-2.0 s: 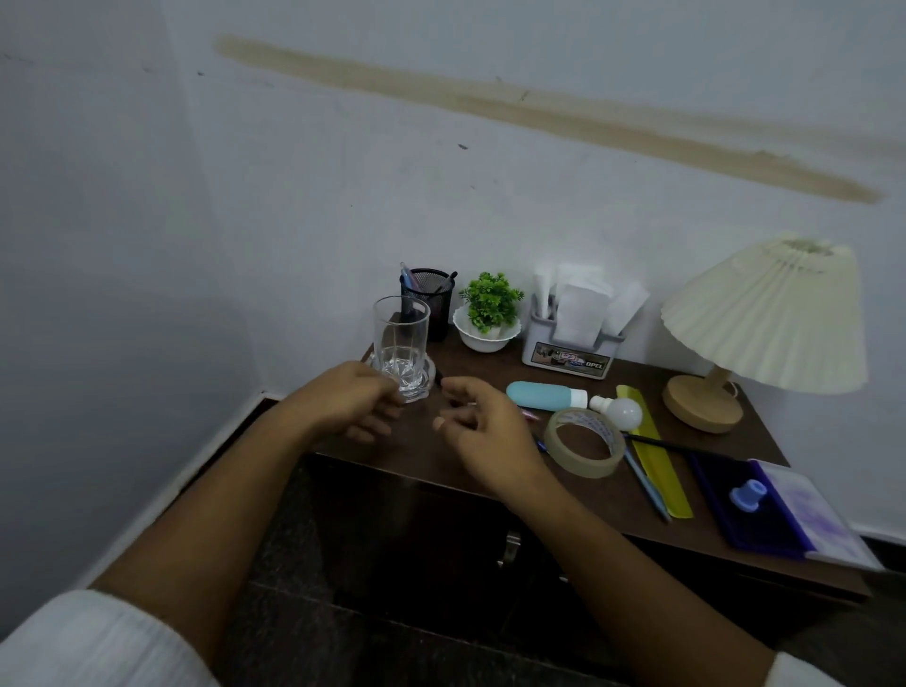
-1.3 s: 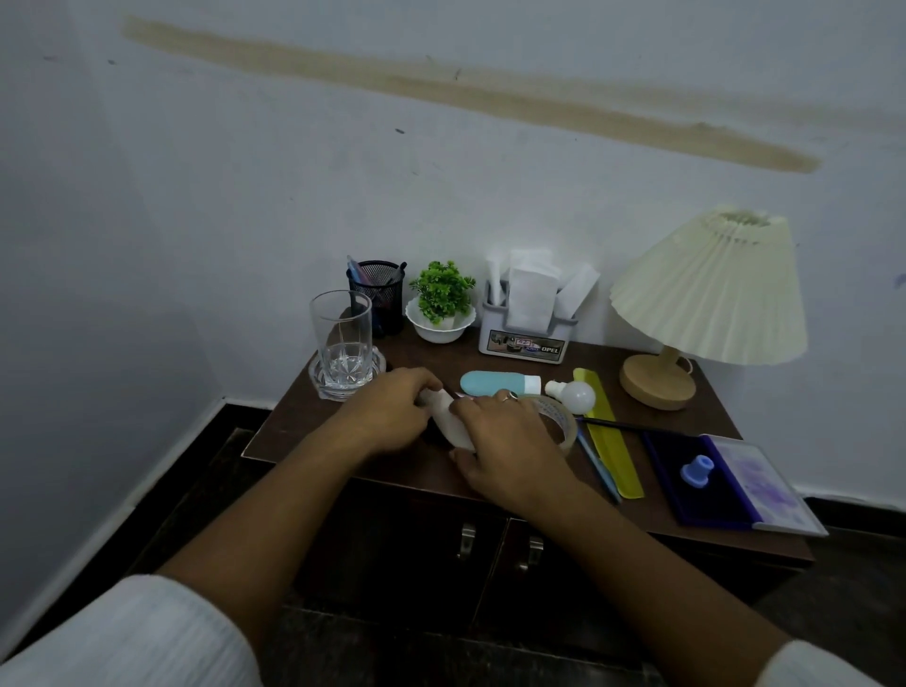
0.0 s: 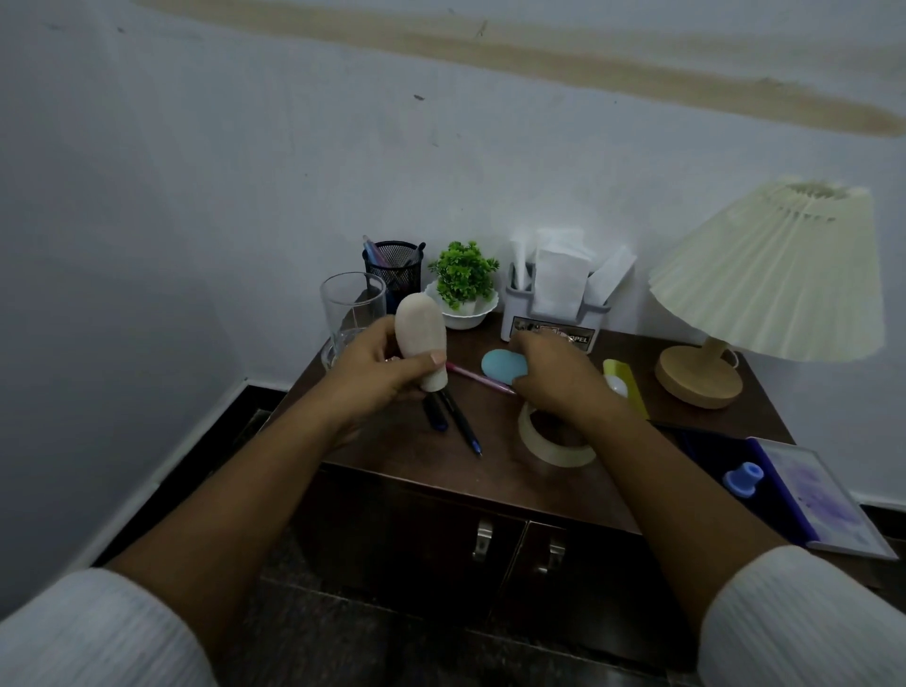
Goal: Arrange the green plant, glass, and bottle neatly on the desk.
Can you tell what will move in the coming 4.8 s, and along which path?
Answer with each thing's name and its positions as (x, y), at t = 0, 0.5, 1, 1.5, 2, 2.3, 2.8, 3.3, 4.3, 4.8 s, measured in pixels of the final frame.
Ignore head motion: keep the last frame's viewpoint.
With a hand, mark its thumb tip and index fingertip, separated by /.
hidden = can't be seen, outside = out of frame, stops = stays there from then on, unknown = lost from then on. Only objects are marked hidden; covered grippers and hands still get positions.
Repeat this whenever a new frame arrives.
beige squeeze bottle: (422, 339) (403, 372) (358, 380) stops
light blue squeeze bottle: (507, 367) (496, 347) (406, 390) stops
dark pen with blue tip: (460, 422) (460, 422) (460, 422) (460, 422) (460, 422) (445, 401) (489, 300) (436, 268) (373, 190) (374, 232)
black pen: (433, 411) (433, 411) (433, 411) (433, 411) (433, 411) (433, 411) (433, 411) (433, 410) (453, 236) (413, 238)
left hand: (439, 358)/(421, 323) (417, 401)/(401, 364) (375, 408)/(357, 366) (380, 416)/(360, 373) (399, 330)/(377, 290) (439, 303)/(432, 283) (491, 272)/(479, 256) (446, 249)/(439, 232) (368, 171)/(370, 162) (374, 199)/(371, 204)
right hand: (518, 384)/(516, 351) (480, 358)/(500, 325) (392, 397)/(410, 368) (386, 421)/(413, 371) (469, 379)/(482, 369) (463, 412)/(468, 401) (507, 329)/(496, 313) (437, 423)/(450, 408) (511, 222)/(506, 216) (423, 208)/(415, 205)

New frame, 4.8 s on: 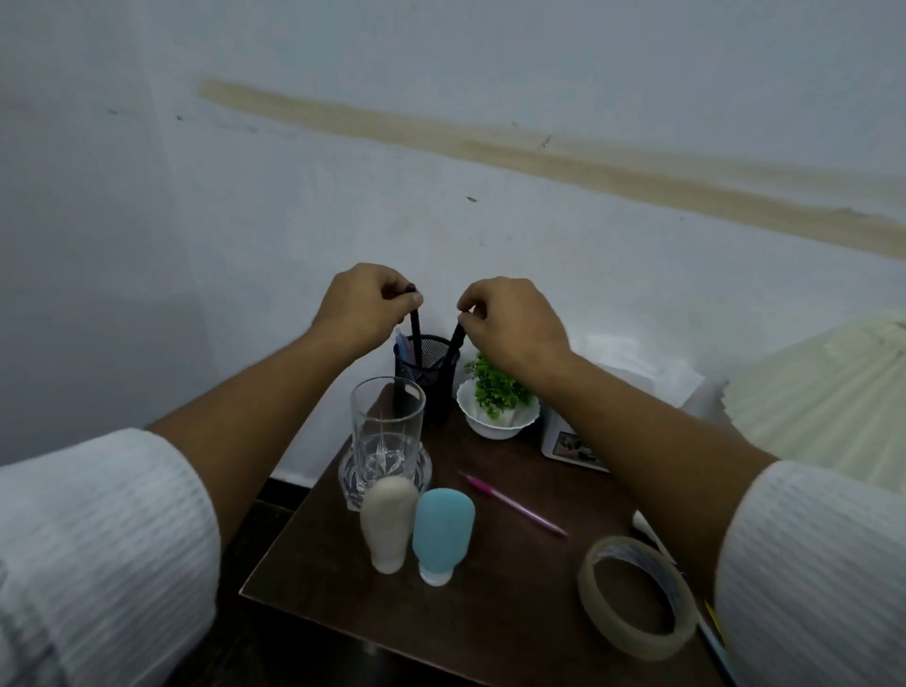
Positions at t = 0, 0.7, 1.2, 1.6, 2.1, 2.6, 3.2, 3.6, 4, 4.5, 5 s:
pink pen: (512, 504) (512, 504) (512, 504) (559, 494) (712, 540) (695, 563) (716, 556) (629, 423) (448, 278) (414, 325) (410, 334)
light blue pen: (713, 644) (713, 644) (713, 644) (713, 644) (713, 644) (693, 607) (706, 535) (657, 433) (521, 331) (453, 334) (439, 354)
left hand: (417, 294)/(412, 299) (477, 293)/(468, 282) (575, 456)/(576, 427) (548, 408)/(563, 391) (644, 456)/(644, 448) (631, 475)/(642, 453) (637, 469)/(650, 453) (582, 354)/(588, 340) (430, 238)/(433, 230) (404, 280)/(405, 288) (404, 288)/(403, 292)
right hand: (470, 309)/(461, 303) (523, 341)/(513, 331) (579, 511)/(583, 512) (565, 489)/(567, 497) (708, 565)/(698, 562) (711, 648)/(727, 647) (761, 543)/(757, 557) (700, 427)/(675, 418) (544, 309)/(537, 309) (465, 305)/(455, 308) (451, 339)/(446, 333)

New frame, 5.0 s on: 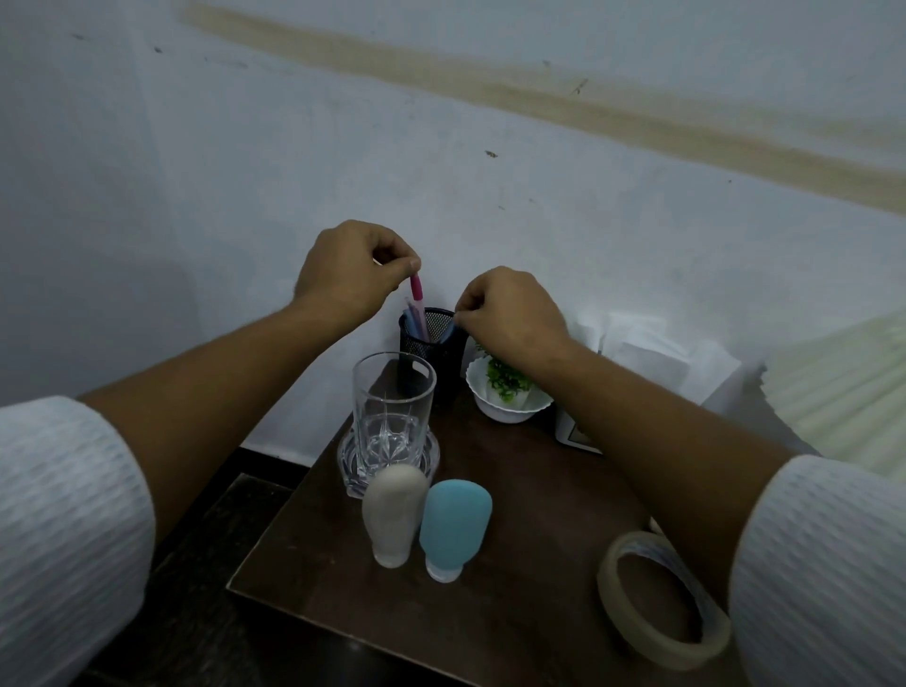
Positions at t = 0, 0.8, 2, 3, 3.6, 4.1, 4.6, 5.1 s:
pink pen: (419, 306) (453, 296) hidden hidden hidden hidden hidden hidden
thin black pencil: (768, 601) (768, 601) (768, 601) (852, 588) (656, 451) (564, 342) (443, 304) hidden
left hand: (412, 255)/(411, 260) (400, 276)/(413, 271) (789, 551)/(788, 547) (720, 522)/(726, 503) (657, 435)/(625, 405) (547, 289)/(544, 284) (394, 229)/(390, 268) (399, 257)/(404, 296)
right hand: (462, 313)/(456, 307) (466, 249)/(462, 259) (804, 587)/(791, 593) (880, 551)/(878, 520) (678, 542)/(708, 540) (547, 346)/(562, 330) (456, 287)/(459, 284) (450, 298)/(443, 295)

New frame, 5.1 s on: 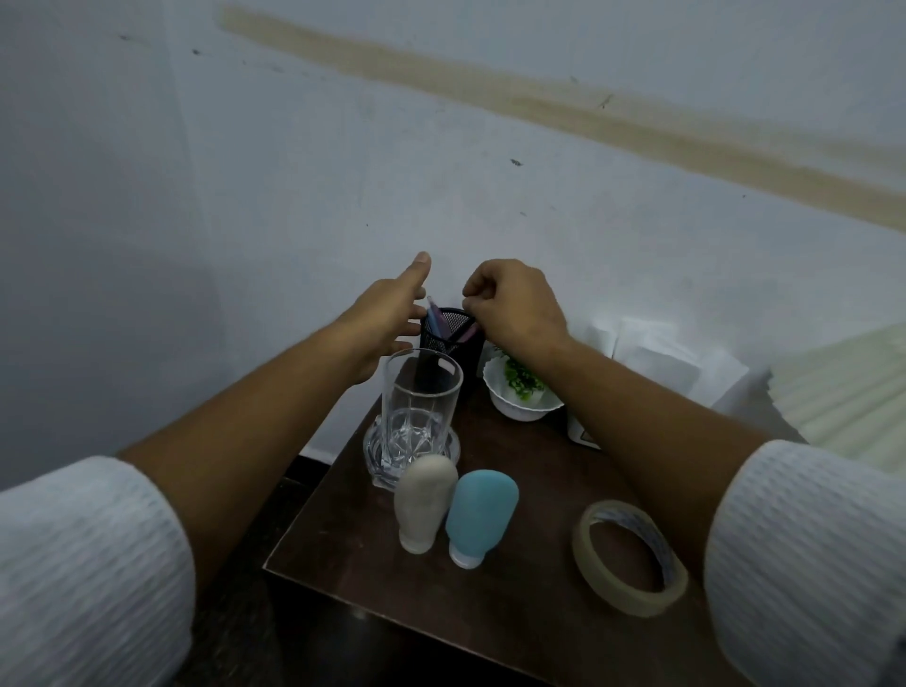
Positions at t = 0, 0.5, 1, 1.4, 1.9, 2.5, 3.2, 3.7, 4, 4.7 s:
roll of clear tape: (628, 557) (628, 557) (628, 557) (619, 538) (567, 497) (572, 507) stops
white light bulb: (686, 527) (686, 527) (686, 527) (686, 527) (650, 517) (659, 528) stops
yellow comb: (837, 660) (837, 660) (837, 660) (780, 581) (748, 565) stops
small blue stamp: outside outside outside outside outside outside outside (855, 663) (886, 667) outside
left hand: (427, 258)/(426, 295) (593, 265)/(591, 272) (782, 590)/(755, 566) (691, 605)/(697, 601) (652, 591)/(622, 537) (860, 657)/(837, 609) outside (871, 677)/(859, 654) (901, 680)/(893, 658) outside/(888, 651)
right hand: (472, 299)/(465, 295) (608, 355)/(605, 358) (848, 611)/(846, 605) (758, 604)/(746, 532) (694, 598)/(680, 500) outside outside outside outside outside

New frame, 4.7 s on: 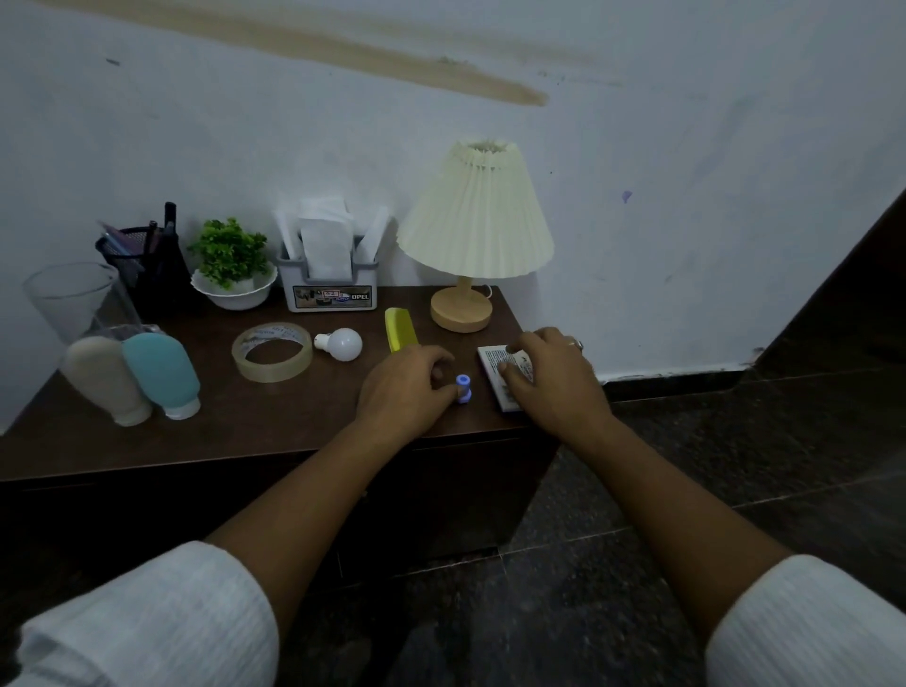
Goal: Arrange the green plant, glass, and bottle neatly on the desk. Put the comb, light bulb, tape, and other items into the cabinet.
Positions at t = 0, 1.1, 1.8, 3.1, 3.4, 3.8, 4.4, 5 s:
dark wooden cabinet door: (184, 517) (184, 517) outside outside stops
dark wooden cabinet door: (453, 503) (453, 503) (453, 503) (453, 503) (453, 503) (453, 503) (496, 569) (585, 579)
left hand: (464, 383)/(455, 358) (277, 526)/(294, 503) (113, 683)/(166, 661) outside/(7, 566) (261, 508)/(281, 504) (317, 493)/(330, 461) (435, 628)/(453, 647) outside/(650, 659)
right hand: (501, 362)/(509, 351) (329, 516)/(323, 492) (237, 609)/(213, 629) (65, 682)/(40, 672) (328, 531)/(316, 528) (369, 503)/(362, 493) (511, 652)/(491, 662) (662, 627)/(652, 648)

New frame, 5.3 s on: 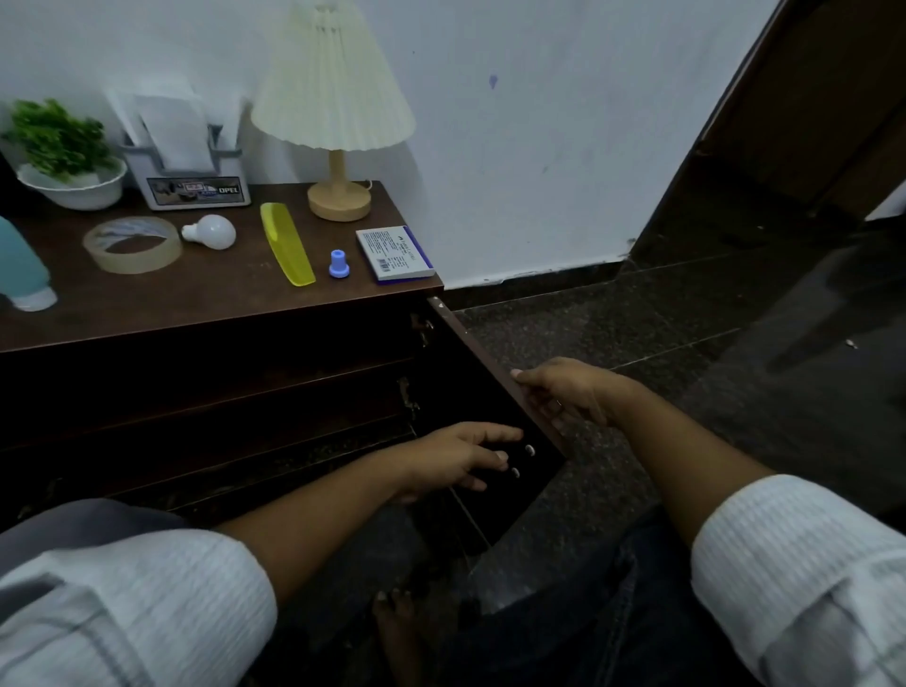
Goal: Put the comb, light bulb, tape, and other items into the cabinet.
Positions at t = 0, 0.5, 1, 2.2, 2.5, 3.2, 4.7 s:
small blue stamp: (338, 263) (338, 263) (338, 263) (315, 368) (317, 359) (326, 357) (345, 346)
ink pad with hinged lid: (395, 254) (395, 254) (389, 250) (369, 362) (361, 350) (362, 346) (381, 338)
left hand: (500, 459)/(518, 430) (406, 364)/(423, 346) (329, 267)/(318, 242) (318, 369)/(312, 366) (321, 358)/(317, 356) (326, 354)/(324, 345) (347, 379)/(349, 349)
right hand: (510, 374)/(518, 403) (431, 285)/(436, 290) (359, 268)/(395, 247) (363, 394)/(386, 374) (355, 375)/(374, 353) (353, 363)/(373, 346) (378, 399)/(374, 346)

